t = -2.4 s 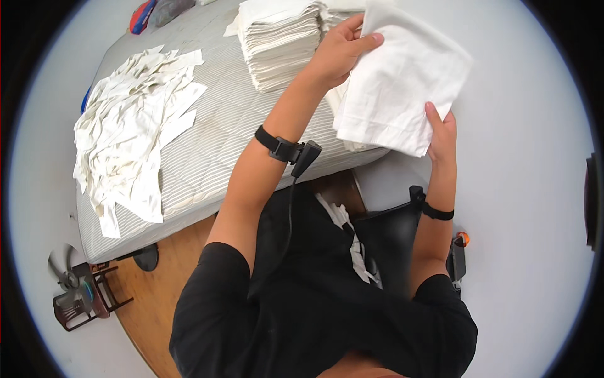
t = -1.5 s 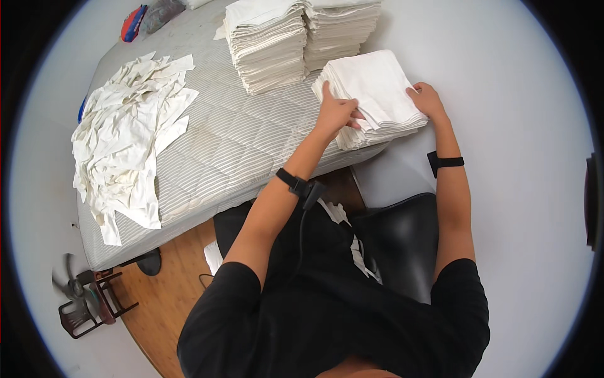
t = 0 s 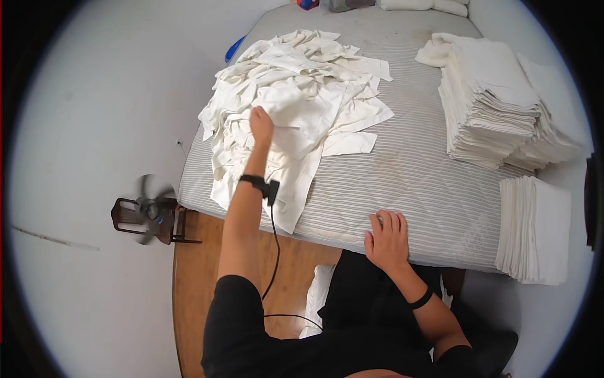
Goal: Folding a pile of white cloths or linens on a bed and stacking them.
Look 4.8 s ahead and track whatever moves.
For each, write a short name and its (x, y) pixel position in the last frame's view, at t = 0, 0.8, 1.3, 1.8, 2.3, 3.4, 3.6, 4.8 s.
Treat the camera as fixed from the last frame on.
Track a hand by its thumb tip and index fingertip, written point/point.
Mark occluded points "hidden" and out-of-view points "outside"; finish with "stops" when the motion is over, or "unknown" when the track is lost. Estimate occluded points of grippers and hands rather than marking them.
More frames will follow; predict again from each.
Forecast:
white towel: (291, 112) (350, 190) (397, 183) (365, 216) (367, 220) (404, 244) (398, 239) (389, 280)
left hand: (260, 105)/(264, 112) (366, 266)/(375, 270) (365, 184)/(349, 174) (299, 215)/(306, 209) (337, 237)/(344, 227) (318, 213)/(332, 205) (306, 206)/(324, 203) (247, 226)/(243, 208)
right hand: (370, 233)/(374, 217) (376, 238)/(380, 220) (462, 241)/(447, 226) (477, 236)/(470, 229) (407, 288)/(419, 293) (467, 275)/(469, 275) (452, 221)/(461, 217) (549, 252)/(549, 237)

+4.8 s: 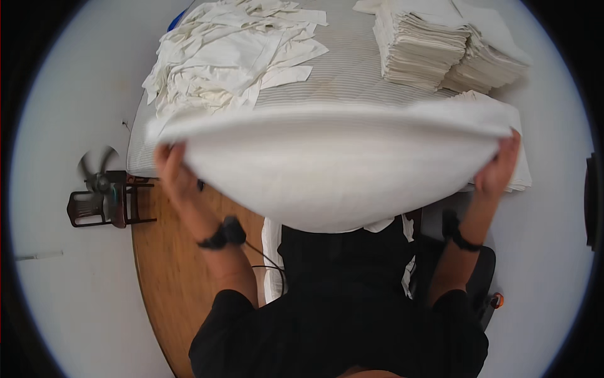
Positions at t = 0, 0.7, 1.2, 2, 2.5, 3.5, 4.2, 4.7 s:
white towel: (335, 161) (344, 139) (344, 144) (341, 152) (342, 158) (340, 180) (336, 136) (349, 179)
left hand: (186, 147)/(182, 130) (266, 109)/(257, 98) (247, 162)/(249, 158) (269, 197)/(272, 186) (246, 186)/(253, 174) (210, 212)/(225, 194) (258, 163)/(246, 159) (264, 202)/(259, 210)
right hand: (505, 139)/(501, 126) (431, 112)/(430, 117) (417, 182)/(413, 182) (415, 208)/(414, 192) (428, 206)/(428, 186) (463, 214)/(448, 198) (417, 176)/(429, 175) (427, 221)/(428, 218)

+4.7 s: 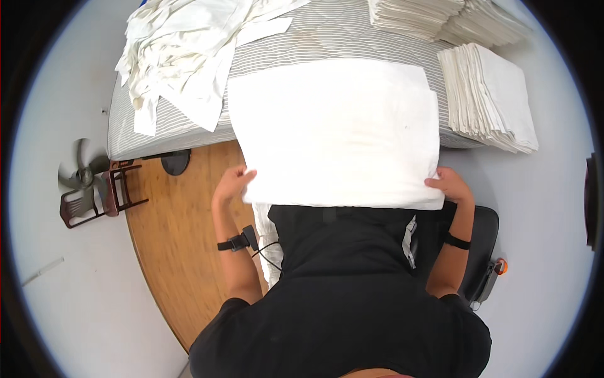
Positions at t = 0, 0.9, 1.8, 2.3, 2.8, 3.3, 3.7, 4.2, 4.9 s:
white towel: (338, 134) (336, 152) (334, 148) (339, 144) (341, 154) (321, 150) (311, 141) (305, 146) (327, 144)
left hand: (249, 167)/(244, 175) (246, 125)/(240, 120) (232, 119)/(229, 122) (206, 146)/(201, 143) (151, 157)/(147, 158) (156, 145)/(151, 148) (182, 132)/(176, 132) (186, 131)/(180, 131) (148, 158)/(144, 162)
right hand: (425, 178)/(425, 175) (428, 122)/(436, 119) (411, 91)/(419, 93) (448, 110)/(449, 105) (487, 144)/(485, 137) (456, 147)/(453, 148) (429, 124)/(421, 117) (414, 134)/(414, 130) (476, 163)/(479, 159)

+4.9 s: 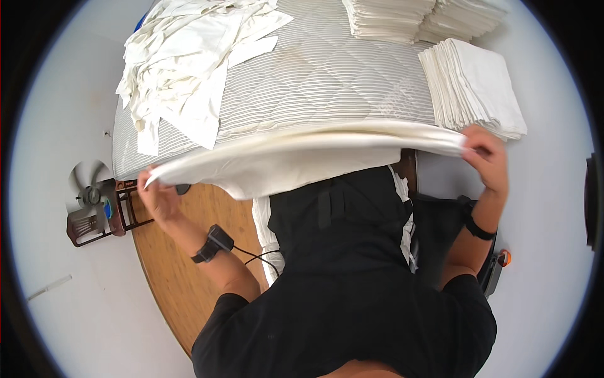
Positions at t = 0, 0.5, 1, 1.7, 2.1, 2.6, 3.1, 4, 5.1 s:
white towel: (311, 153) (329, 83) (320, 82) (312, 94) (315, 96) (315, 94) stops
left hand: (151, 176)/(148, 181) (112, 59)/(107, 59) (169, 138)/(167, 128) (200, 97)/(198, 94) (228, 90)/(225, 88) (289, 89)/(289, 76) (253, 101)/(248, 91) (284, 130)/(279, 107) (232, 135)/(238, 116)
right hand: (460, 154)/(463, 150) (513, 43)/(509, 34) (468, 125)/(470, 122) (422, 61)/(422, 57) (400, 69)/(402, 64) (325, 81)/(327, 72) (395, 88)/(402, 77) (368, 114)/(369, 91) (417, 114)/(408, 93)

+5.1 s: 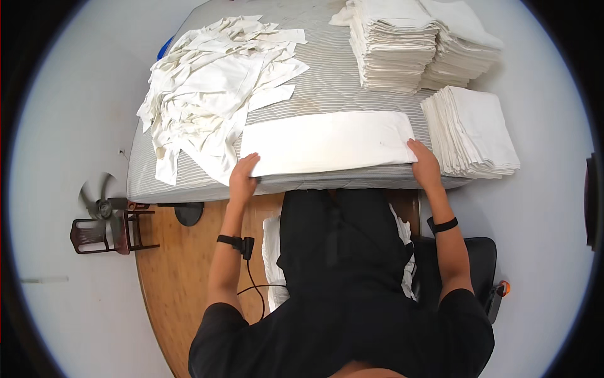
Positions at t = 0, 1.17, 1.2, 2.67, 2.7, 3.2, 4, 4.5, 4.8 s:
white towel: (330, 141) (332, 140) (334, 139) (292, 141) (284, 142) (287, 141) stops
left hand: (250, 176)/(257, 159) (255, 147)/(250, 142) (263, 144)/(258, 137) (255, 144)/(261, 144) (252, 144)/(259, 143) (254, 149)/(251, 143) (291, 132)/(282, 116) (308, 130)/(310, 111) (324, 133)/(326, 120)
right hand: (419, 161)/(411, 142) (417, 134)/(425, 130) (407, 131)/(415, 125) (264, 104)/(270, 104) (257, 113)/(265, 114) (314, 136)/(315, 136) (323, 155)/(313, 141) (327, 160)/(325, 142) (331, 167)/(329, 146)

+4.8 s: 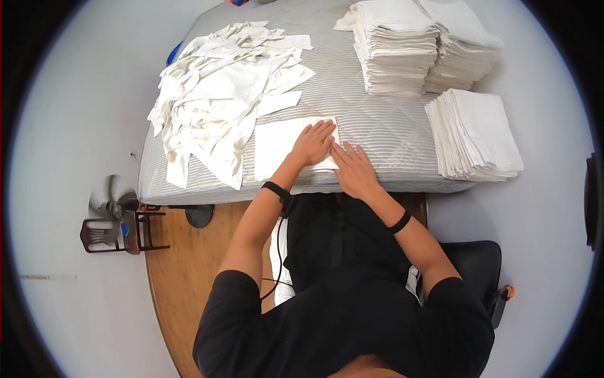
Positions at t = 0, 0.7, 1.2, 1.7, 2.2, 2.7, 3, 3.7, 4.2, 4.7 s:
white towel: (294, 147) (297, 146) (360, 120) (452, 112) (495, 131) (499, 136) (492, 131) (493, 132) (492, 135) (490, 130)
left hand: (331, 137)/(333, 124) (265, 144)/(261, 149) (363, 144)/(368, 111) (306, 132)/(308, 132) (313, 136)/(314, 135) (402, 114)/(401, 111) (452, 92)/(449, 80) (452, 83)/(453, 86) (449, 83)/(451, 79) (474, 120)/(477, 105)
right hand: (338, 170)/(336, 150) (345, 152)/(347, 150) (362, 126)/(335, 124) (473, 126)/(452, 110) (507, 126)/(486, 108) (518, 164)/(497, 141) (500, 160)/(489, 160) (490, 165)/(483, 166) (506, 161)/(502, 167) (511, 165)/(509, 177)

